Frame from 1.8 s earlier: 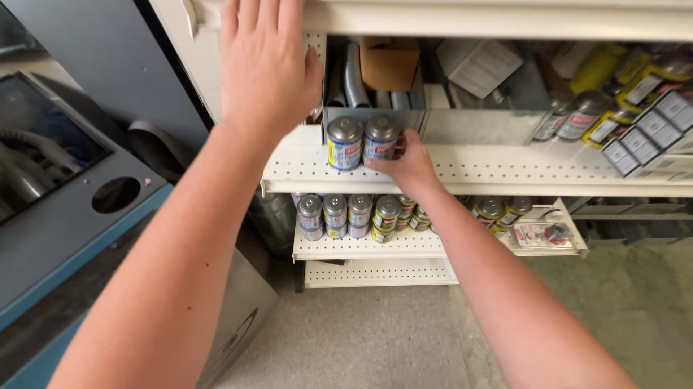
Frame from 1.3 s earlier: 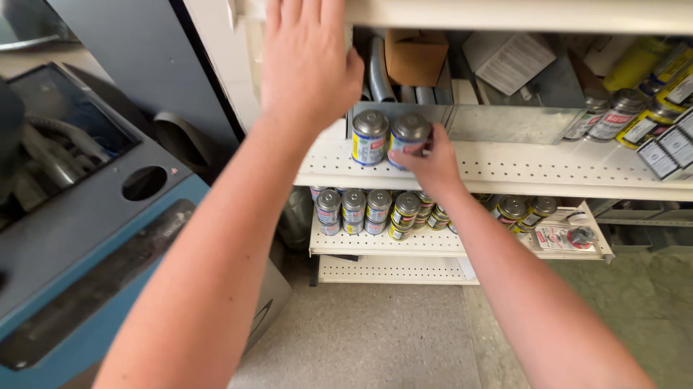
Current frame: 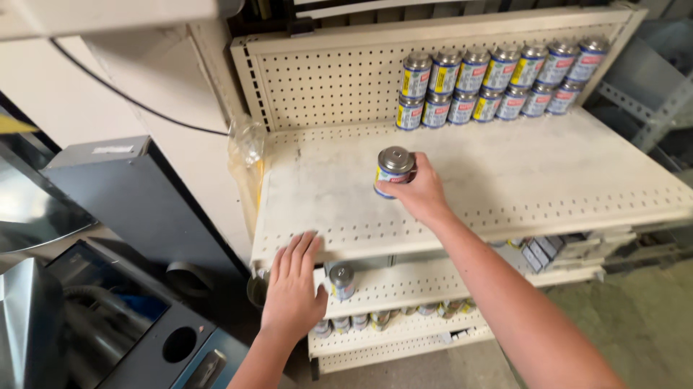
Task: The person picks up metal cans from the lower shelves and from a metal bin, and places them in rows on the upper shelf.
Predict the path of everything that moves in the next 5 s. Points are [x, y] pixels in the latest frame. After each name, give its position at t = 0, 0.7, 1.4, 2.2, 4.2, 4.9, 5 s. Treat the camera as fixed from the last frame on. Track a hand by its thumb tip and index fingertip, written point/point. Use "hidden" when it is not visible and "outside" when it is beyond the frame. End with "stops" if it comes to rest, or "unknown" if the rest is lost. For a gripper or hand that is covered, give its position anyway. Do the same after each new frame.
blue-label metal can: [394, 173] [388, 176] [381, 112] stops
blue-label metal can: [342, 281] [342, 281] [342, 281] [342, 281] [343, 281] [378, 260] [384, 227]
left hand: [319, 285]/[318, 238] [396, 196]/[356, 171] [395, 121]/[370, 112] [337, 214]/[325, 194] unknown
right hand: [378, 186]/[400, 164] [425, 200]/[432, 170] [437, 212]/[435, 198] [441, 197]/[440, 189] [332, 299]/[346, 278] [354, 296]/[385, 248] [358, 260]/[391, 218]

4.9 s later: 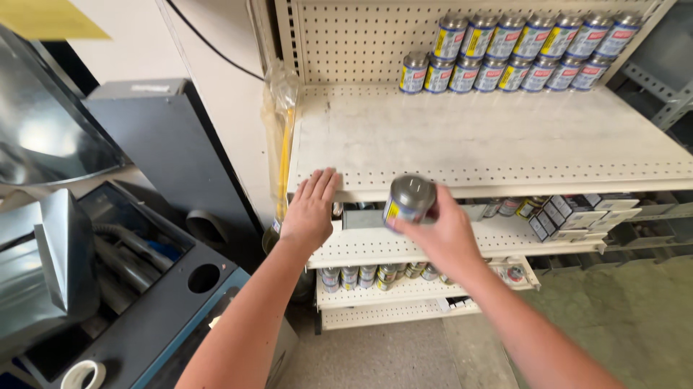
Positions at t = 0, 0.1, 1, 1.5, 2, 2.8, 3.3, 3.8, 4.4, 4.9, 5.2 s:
blue-label metal can: [408, 203] [416, 174] [413, 134] [408, 144] [406, 43] [412, 50] stops
left hand: [321, 216]/[336, 178] [323, 218]/[338, 177] [367, 163]/[365, 158] [429, 146]/[404, 126] [432, 43]/[408, 31] [423, 63]/[396, 43] [393, 185]/[387, 172] [380, 206]/[381, 175] [377, 206]/[374, 177] [382, 207]/[369, 171] [457, 211]/[451, 173]
right hand: [388, 228]/[417, 191] [394, 196]/[425, 163] [408, 139]/[418, 121] [463, 157]/[467, 128] [466, 161]/[463, 148] [462, 160]/[464, 151] [470, 147]/[471, 140] [457, 296]/[468, 264] outside outside outside/[590, 372]

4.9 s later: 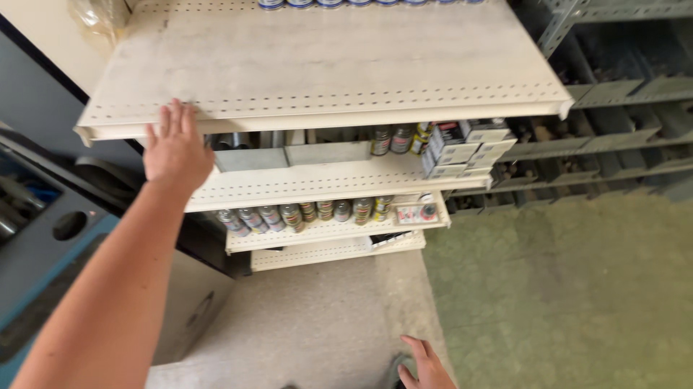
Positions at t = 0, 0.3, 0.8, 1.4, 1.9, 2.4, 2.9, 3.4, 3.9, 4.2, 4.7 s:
gray-label metal can: [380, 140] [380, 140] [380, 140] [380, 140] [379, 143] [380, 134] [399, 173] [337, 92] [191, 10] outside outside
left hand: [208, 145]/[189, 104] [286, 147]/[279, 103] [324, 147]/[323, 100] [323, 154]/[322, 105] [318, 145]/[324, 110] [318, 145]/[322, 104] [321, 153]/[321, 109] [313, 146]/[302, 83] [226, 38]/[208, 27] outside [261, 3]/outside
right hand: [402, 367]/[403, 336] [448, 326]/[443, 300] [443, 263]/[440, 240] [383, 148]/[385, 127] [379, 153]/[377, 129] [378, 145]/[381, 129] [396, 196]/[391, 158] [340, 130]/[352, 69] [243, 72]/[260, 40] [271, 92]/[277, 77] [268, 88]/[273, 81]

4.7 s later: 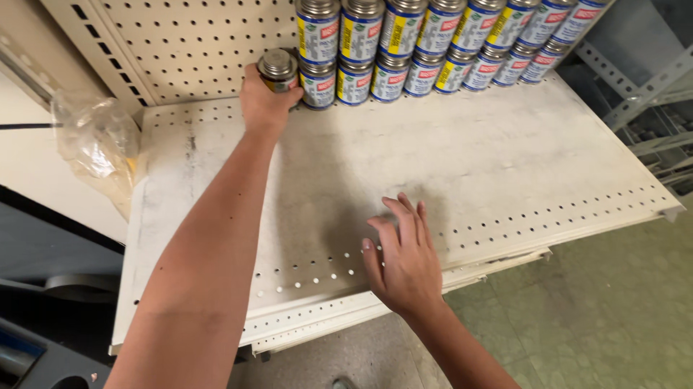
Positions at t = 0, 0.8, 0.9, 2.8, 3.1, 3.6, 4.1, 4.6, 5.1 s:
gray-label metal can: [454, 223] [454, 223] [454, 223] [461, 229] [493, 319] [536, 264] [393, 165] [371, 165] [378, 169]
left hand: [302, 93]/[267, 72] [410, 268]/[403, 236] [420, 270]/[411, 235] [388, 236]/[350, 240] [408, 275]/[406, 232] [381, 269]/[399, 224] [392, 283]/[407, 235] [419, 279]/[399, 236] [404, 183]/[372, 159]
right hand: [371, 241]/[371, 226] [437, 328]/[449, 286] [474, 362]/[480, 320] [458, 251]/[481, 218] [500, 359]/[510, 313] [564, 321]/[604, 236] [392, 186]/[409, 126] [371, 181]/[380, 125] [455, 197]/[464, 170]

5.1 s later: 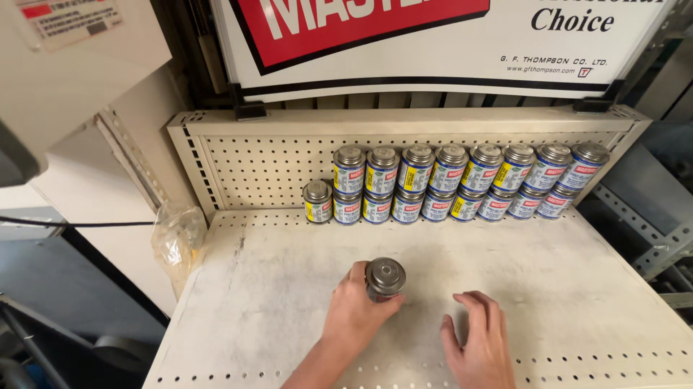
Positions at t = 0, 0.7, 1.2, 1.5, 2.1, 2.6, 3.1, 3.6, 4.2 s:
gray-label metal can: [384, 280] [304, 164] [317, 169] stops
yellow-and-black-label metal can: hidden hidden hidden hidden hidden hidden [535, 356] outside outside
left hand: [399, 299]/[374, 272] [317, 166]/[303, 150] [325, 177]/[300, 150] [361, 321]/[360, 303] outside/[402, 346] outside/[397, 346] [428, 386]/[398, 353] [428, 388]/[404, 359] outside/[397, 338]
right hand: [449, 320]/[457, 296] [459, 317]/[459, 301] [463, 316]/[465, 301] [464, 314]/[463, 301] outside outside [518, 343]/[527, 312] [504, 353]/[516, 342] outside

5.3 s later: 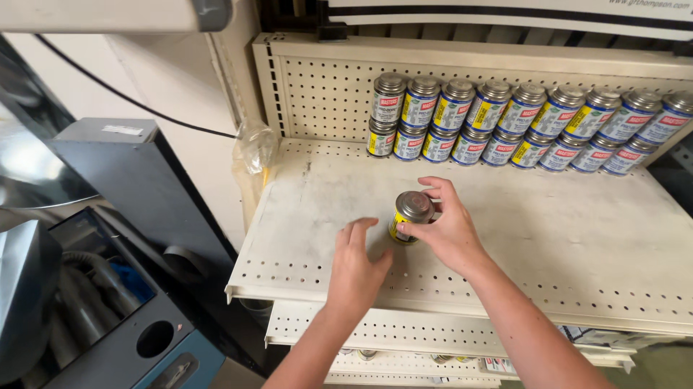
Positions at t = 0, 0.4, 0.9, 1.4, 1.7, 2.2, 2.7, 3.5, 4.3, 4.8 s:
yellow-and-black-label metal can: [410, 217] [408, 221] [358, 166] [344, 131] [347, 132] [347, 135] [348, 136] [348, 136] [348, 136] hidden
left hand: [385, 254]/[373, 222] [418, 246]/[387, 199] [379, 174]/[351, 158] [362, 134]/[339, 127] [364, 137]/[341, 121] [362, 144]/[341, 128] [407, 246]/[398, 219] [457, 313]/[431, 243] [433, 293]/[460, 242] [431, 291]/[464, 245]
right hand: [400, 230]/[422, 183] [422, 232]/[446, 196] [432, 260]/[436, 241] [431, 259]/[433, 245] [432, 259]/[433, 246] [432, 260]/[431, 248] [434, 258]/[438, 240] outside [534, 300]/[540, 276] [530, 303]/[549, 288]

